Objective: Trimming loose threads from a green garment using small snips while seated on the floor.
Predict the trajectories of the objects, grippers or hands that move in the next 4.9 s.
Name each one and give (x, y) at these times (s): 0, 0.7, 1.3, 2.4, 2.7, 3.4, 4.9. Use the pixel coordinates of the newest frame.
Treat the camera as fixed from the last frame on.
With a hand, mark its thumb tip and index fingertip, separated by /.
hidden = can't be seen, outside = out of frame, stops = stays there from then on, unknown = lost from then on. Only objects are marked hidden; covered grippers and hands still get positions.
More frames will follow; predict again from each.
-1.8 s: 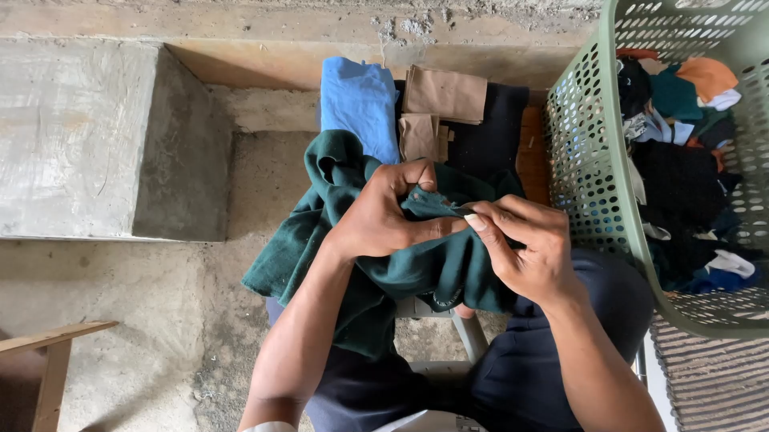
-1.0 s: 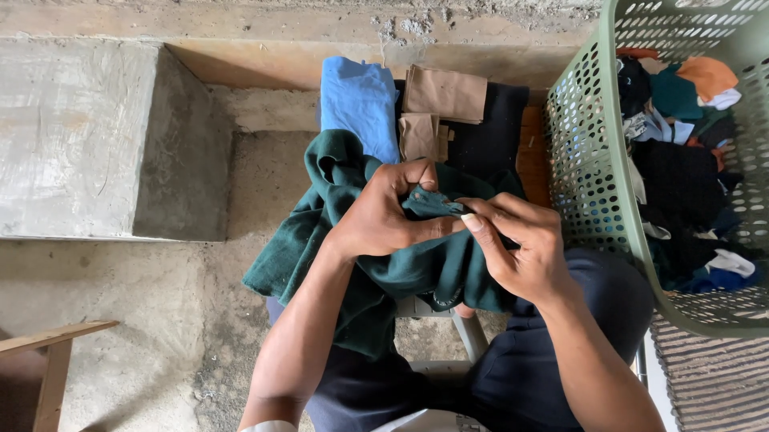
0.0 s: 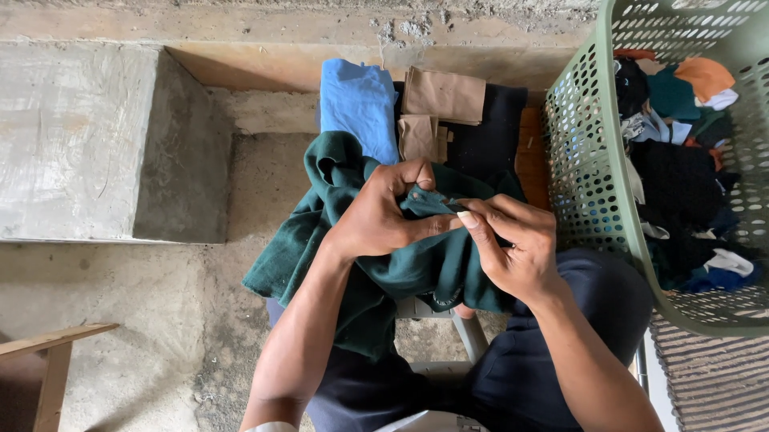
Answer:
small metal thread snips: (464, 210) (484, 213) (508, 212) (526, 211) (535, 204) (531, 267) (530, 215)
left hand: (457, 219)/(416, 206) (462, 223)/(422, 206) (462, 230)/(429, 211) (447, 209)/(417, 198) (437, 207)/(414, 206) (432, 178)/(409, 189) (468, 211)/(431, 199)
right hand: (466, 210)/(456, 206) (471, 212)/(460, 189) (470, 212)/(471, 214) (480, 206)/(486, 203) (488, 202)/(495, 201) (479, 260)/(493, 289) (486, 205)/(490, 214)

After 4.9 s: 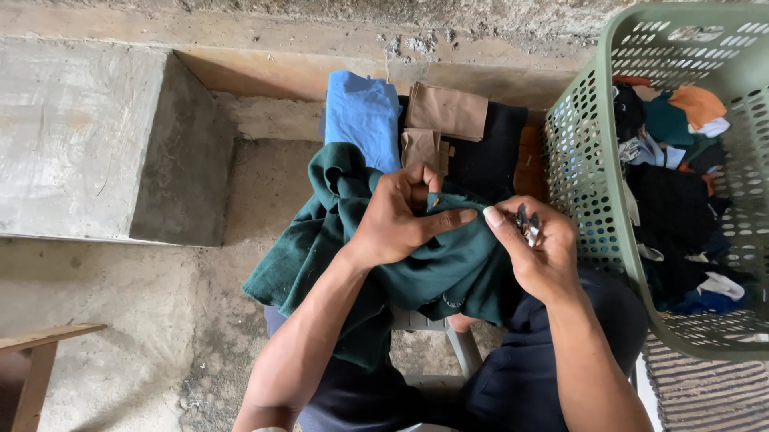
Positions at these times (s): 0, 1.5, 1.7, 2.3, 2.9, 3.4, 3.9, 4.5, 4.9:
small metal thread snips: (527, 226) (478, 226) (478, 226) (480, 226) (477, 224) (475, 223) (474, 223) stops
left hand: (469, 220)/(433, 207) (458, 237)/(425, 219) stops
right hand: (485, 215)/(489, 224) (478, 227)/(466, 213) (478, 226)/(463, 212) (479, 225)/(466, 209) (480, 223)/(466, 212) stops

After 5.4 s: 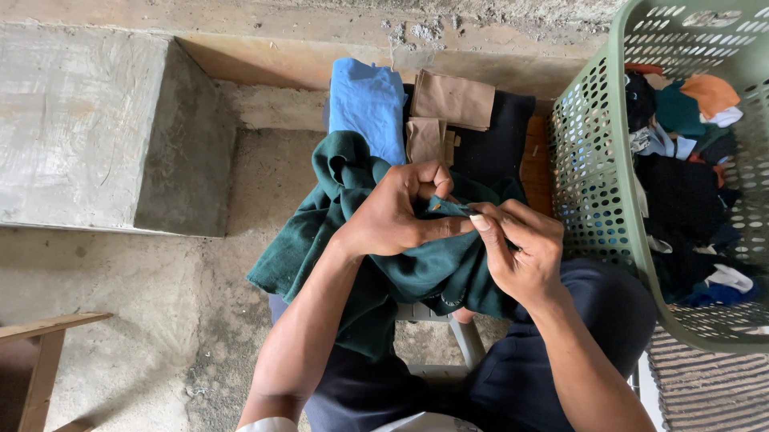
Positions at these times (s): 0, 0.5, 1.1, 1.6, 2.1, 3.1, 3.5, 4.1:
small metal thread snips: (476, 214) (477, 216) (477, 215) (498, 213) (529, 212) (551, 212) (531, 216) (515, 228)
left hand: (465, 229)/(433, 209) (469, 234)/(439, 214) (470, 234)/(442, 214) (472, 229)/(441, 209) (466, 215)/(437, 202) (443, 199)/(437, 198) (457, 213)/(435, 204) (465, 228)/(437, 206)
right hand: (477, 213)/(470, 210) (476, 213)/(464, 215) (478, 212)/(465, 217) (506, 209)/(471, 206) (490, 217)/(500, 232) (507, 220)/(516, 234) (494, 221)/(508, 241) (492, 232)/(491, 246)

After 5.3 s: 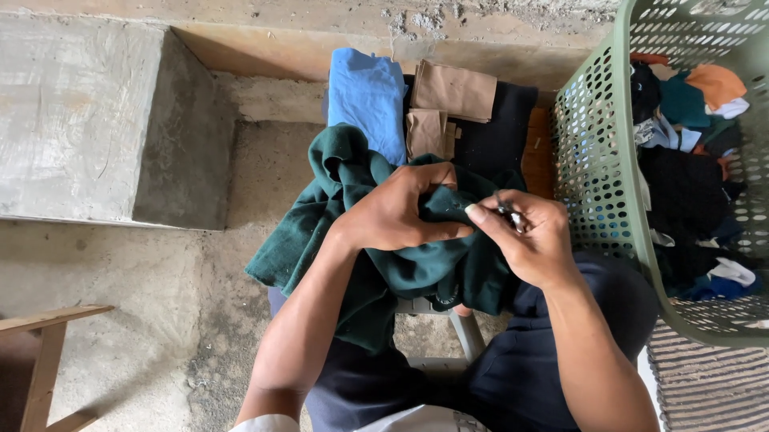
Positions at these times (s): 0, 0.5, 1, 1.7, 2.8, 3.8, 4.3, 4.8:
dark green garment: (387, 256) (387, 242) (387, 240) (389, 245) (416, 242) (397, 242) (394, 242) (389, 244)
small metal thread snips: (511, 215) (528, 205) (539, 206) (539, 203) (635, 205) (509, 214) (505, 213) (502, 218)
left hand: (468, 231)/(446, 210) (413, 197)/(402, 194) (420, 137)/(423, 159) (442, 213)/(416, 185) (505, 222)/(511, 164) (474, 211)/(478, 148) (474, 214)/(483, 147) (471, 224)/(482, 161)
right hand: (470, 215)/(477, 219) (499, 204)/(498, 218) (505, 201)/(505, 212) (502, 195)/(506, 209) (582, 196)/(583, 207) (521, 210)/(532, 268) (517, 208)/(531, 264) (513, 216)/(519, 258)

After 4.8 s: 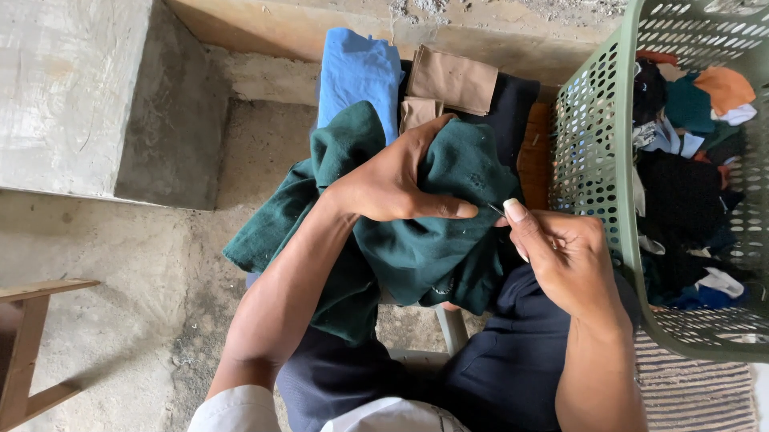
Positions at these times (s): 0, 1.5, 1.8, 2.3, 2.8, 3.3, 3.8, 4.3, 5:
small metal thread snips: (500, 212) (512, 212) (508, 211) (508, 208) (552, 203) (587, 207) (586, 208) (575, 215) (565, 244)
left hand: (468, 217)/(483, 152) (474, 211)/(482, 151) (473, 215)/(484, 155) (472, 217)/(483, 155) (464, 236)/(482, 179) (471, 212)/(458, 180) (480, 213)/(478, 206) (481, 207)/(498, 187) (471, 166)/(489, 175)
right hand: (511, 211)/(514, 254) (520, 200)/(514, 220) (515, 200)/(510, 216) (518, 199)/(513, 225) (522, 213)/(521, 210) (548, 206)/(545, 207) (544, 208)/(542, 202) (523, 208)/(540, 173) (520, 217)/(526, 219)

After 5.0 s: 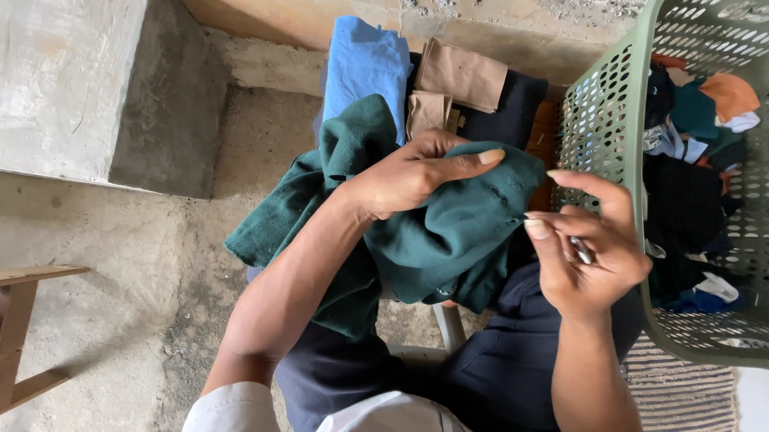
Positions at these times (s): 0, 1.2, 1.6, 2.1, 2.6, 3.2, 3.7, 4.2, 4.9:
small metal thread snips: (577, 245) (525, 221) (523, 222) (511, 213) stops
left hand: (483, 163)/(501, 172) (492, 186)/(492, 203) (490, 175)/(457, 202) (498, 164)/(425, 192) (506, 165)/(434, 198) (507, 168)/(444, 205) (504, 169)/(439, 204) stops
right hand: (532, 217)/(538, 219) (542, 209)/(516, 237) (538, 210)/(510, 234) (525, 201)/(509, 250) (522, 202)/(508, 249) (518, 204)/(498, 229) (517, 203)/(502, 235) (517, 203)/(513, 253) (512, 204)/(503, 222)

